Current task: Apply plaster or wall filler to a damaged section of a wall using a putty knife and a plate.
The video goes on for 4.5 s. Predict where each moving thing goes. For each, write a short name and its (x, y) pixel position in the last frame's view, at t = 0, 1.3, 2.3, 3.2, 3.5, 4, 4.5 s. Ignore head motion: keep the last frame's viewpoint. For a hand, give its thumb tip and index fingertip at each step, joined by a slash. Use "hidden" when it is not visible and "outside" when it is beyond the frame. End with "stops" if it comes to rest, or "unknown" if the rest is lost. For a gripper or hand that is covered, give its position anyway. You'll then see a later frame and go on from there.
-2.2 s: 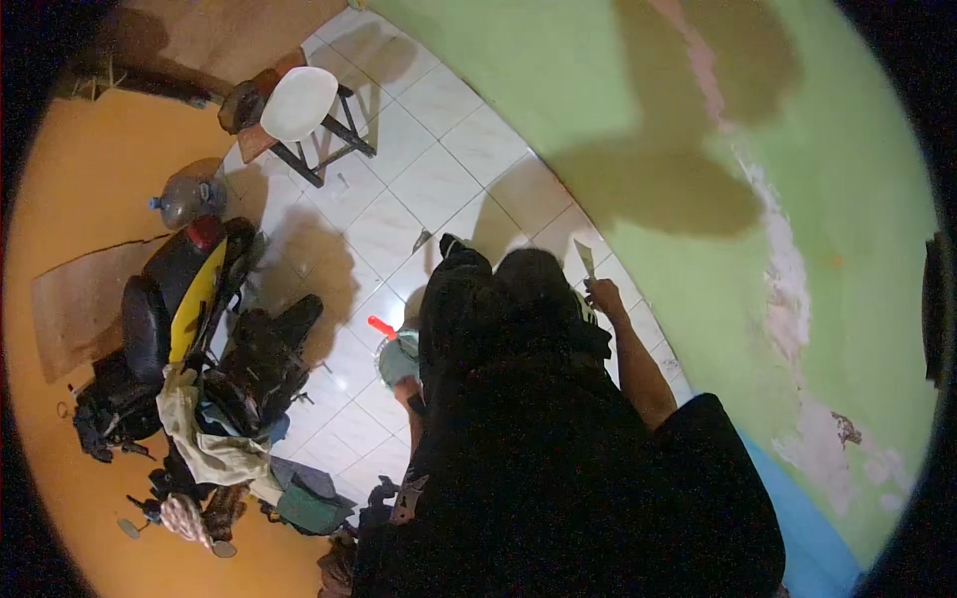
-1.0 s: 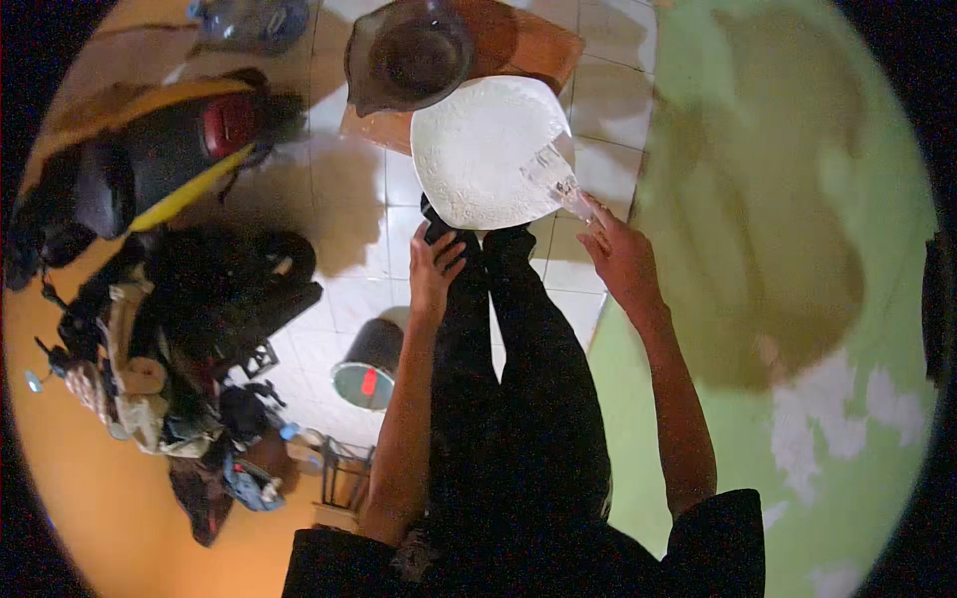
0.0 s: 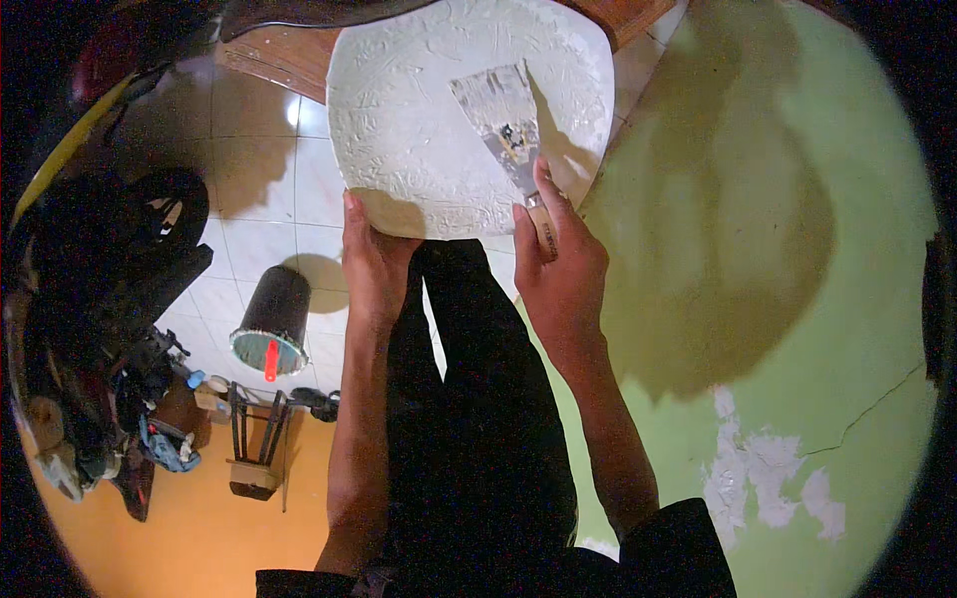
metal putty knife: (516, 149) (560, 259) (543, 255) (616, 197) (605, 168) (633, 138) (619, 133)
left hand: (348, 199)/(384, 176) (345, 190)/(394, 157) (337, 207)/(387, 174) stops
right hand: (524, 214)/(546, 163) (570, 315)/(584, 275) (563, 314)/(575, 272) (651, 263)/(648, 214) (660, 222)/(647, 176) (699, 181)/(672, 138) (691, 178)/(659, 135)

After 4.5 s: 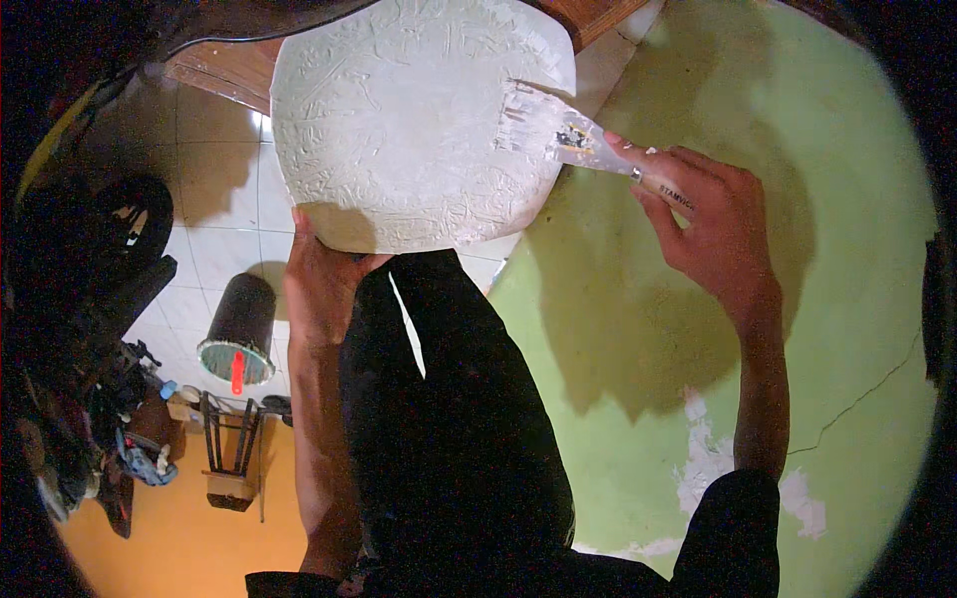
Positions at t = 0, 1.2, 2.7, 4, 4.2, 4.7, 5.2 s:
metal putty knife: (580, 142) (543, 206) (460, 109) (466, 105) (485, 113) (478, 109) (463, 127)
white plate of plaster: (422, 123) (421, 119) (434, 123) (439, 143) stops
left hand: (295, 211)/(340, 186) (294, 209)/(340, 181) (310, 209)/(364, 180) (324, 238)/(380, 208) (321, 236)/(383, 206) (328, 241)/(393, 209) (330, 241)/(393, 208)
right hand: (658, 189)/(624, 144) (591, 261)/(581, 215) (513, 170)/(504, 116) (471, 177)/(493, 131) (483, 192)/(512, 147) (494, 180)/(510, 132) (474, 206)/(494, 155)

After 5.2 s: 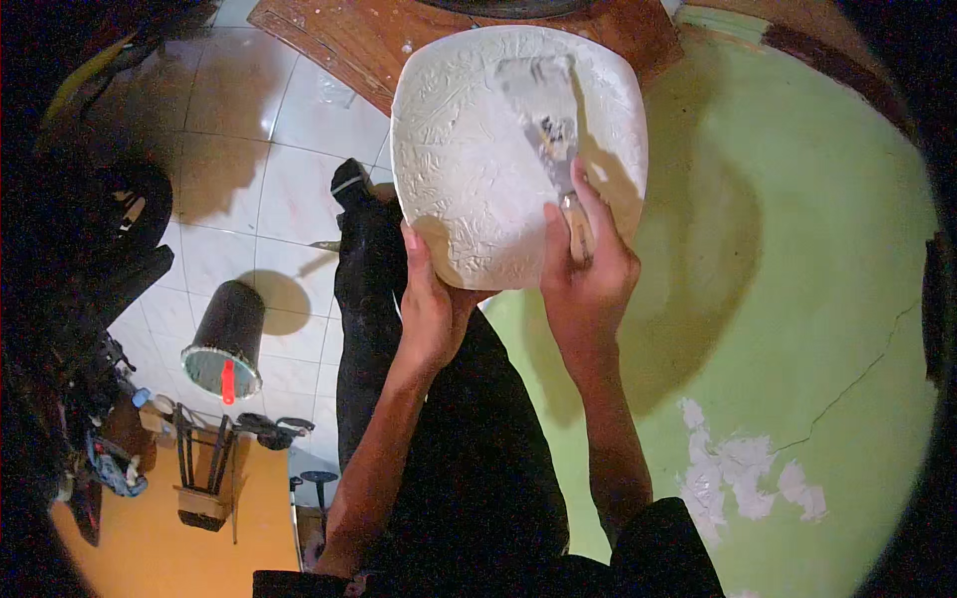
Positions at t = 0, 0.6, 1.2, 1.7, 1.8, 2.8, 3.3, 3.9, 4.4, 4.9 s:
metal putty knife: (555, 144) (507, 148) (481, 196) (513, 182) (501, 173) (596, 251) (617, 216) (598, 244) (558, 242) (693, 459)
white plate of plaster: (517, 155) (512, 153) (509, 154) (501, 153) (496, 156) (480, 153) (468, 154) (464, 154) (469, 148) (490, 154)
left hand: (405, 233)/(453, 213) (398, 229)/(453, 208) (393, 232)/(453, 211) (367, 210)/(403, 190) (362, 205)/(395, 187) (330, 205)/(350, 188) (310, 200)/(326, 181) (313, 192)/(326, 174) (339, 191)/(335, 165) (292, 181)/(344, 161)
right hand: (554, 215)/(580, 171) (520, 216)/(538, 167) (501, 265)/(518, 217) (550, 246)/(554, 199) (543, 231)/(543, 183) (616, 312)/(625, 273) (662, 259)/(650, 223) (642, 287)/(629, 252) (598, 296)/(589, 258) (691, 522)/(666, 467)

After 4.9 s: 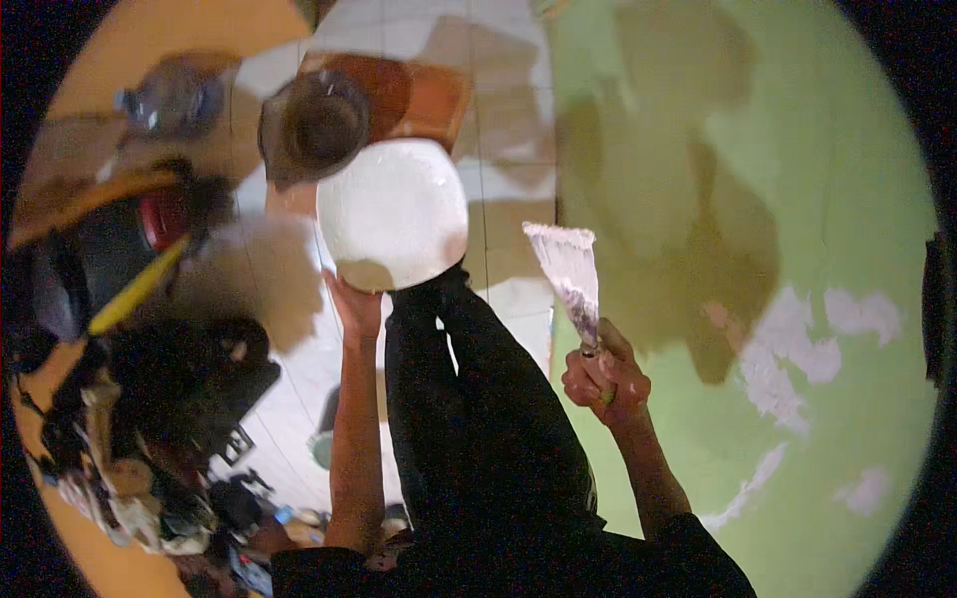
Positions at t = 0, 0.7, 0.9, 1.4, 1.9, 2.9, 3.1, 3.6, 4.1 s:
metal putty knife: (577, 299) (715, 512) (654, 565) outside outside outside outside (604, 593) (614, 586)
left hand: (324, 274)/(349, 256) (313, 280)/(320, 278) (340, 284)/(339, 288) (530, 303)/(523, 297) (541, 448)/(534, 433) (593, 496)/(589, 488) (590, 486)/(585, 477) (561, 508)/(556, 500) (511, 511)/(502, 505)
right hand: (621, 357)/(574, 321) (689, 547)/(691, 512) (635, 580)/(638, 561) outside outside outside outside (594, 596)/outside (603, 588)/(609, 591)

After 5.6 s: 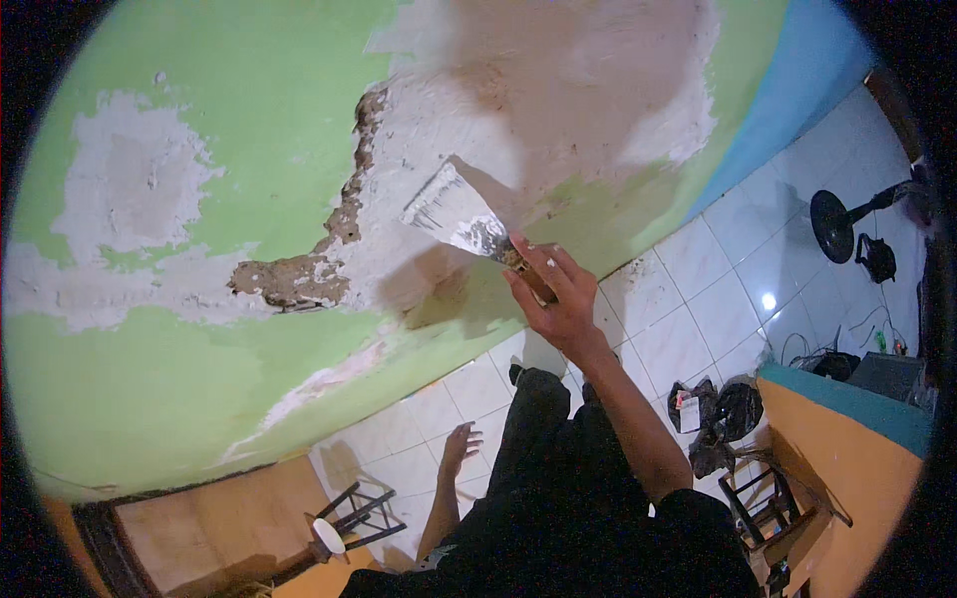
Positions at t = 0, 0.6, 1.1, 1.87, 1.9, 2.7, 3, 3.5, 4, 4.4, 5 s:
metal putty knife: (483, 235) (520, 236) (519, 233) (477, 216) (472, 214) (479, 221) (457, 209) (461, 201) (478, 189) (493, 222) (474, 168)
left hand: (469, 427)/(475, 425) (474, 441)/(480, 439) (480, 418)/(487, 416) (481, 433)/(486, 433) (481, 433)/(486, 433) (483, 447)/(490, 447) (478, 452)/(484, 452) (480, 446)/(486, 446) (484, 432)/(490, 432) stops
right hand: (514, 273)/(518, 235) (548, 279)/(560, 240) (545, 279)/(556, 244) (514, 258)/(521, 223) (512, 256)/(519, 221) (498, 262)/(504, 228) (484, 260)/(492, 221) (487, 254)/(498, 216) (508, 243)/(513, 208) (521, 261)/(524, 227) (520, 223)/(523, 187)

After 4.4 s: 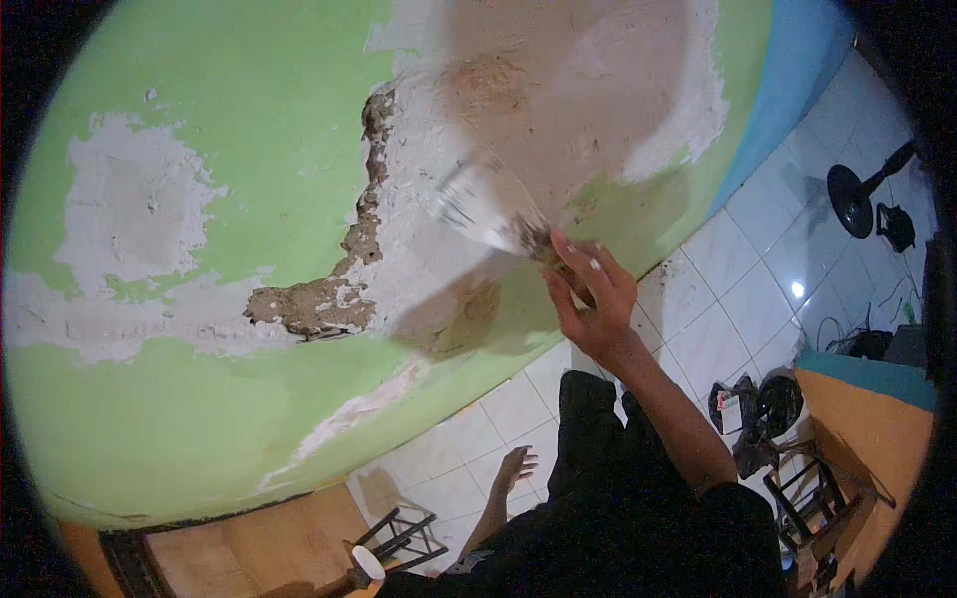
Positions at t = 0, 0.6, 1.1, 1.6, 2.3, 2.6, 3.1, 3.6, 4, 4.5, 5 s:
metal putty knife: (519, 230) (493, 174) (509, 164) (528, 145) (561, 191) (532, 146) (539, 171) (497, 176) (536, 209) (576, 208) (623, 105)
right hand: (551, 269)/(551, 231) (547, 229)/(546, 188) (565, 220)/(568, 176) (571, 203)/(582, 167) (575, 228)/(586, 202) (557, 211)/(573, 176) (557, 228)/(571, 194) (546, 229)/(555, 193) (570, 248)/(581, 216) (616, 244)/(617, 225) (706, 142)/(668, 112)

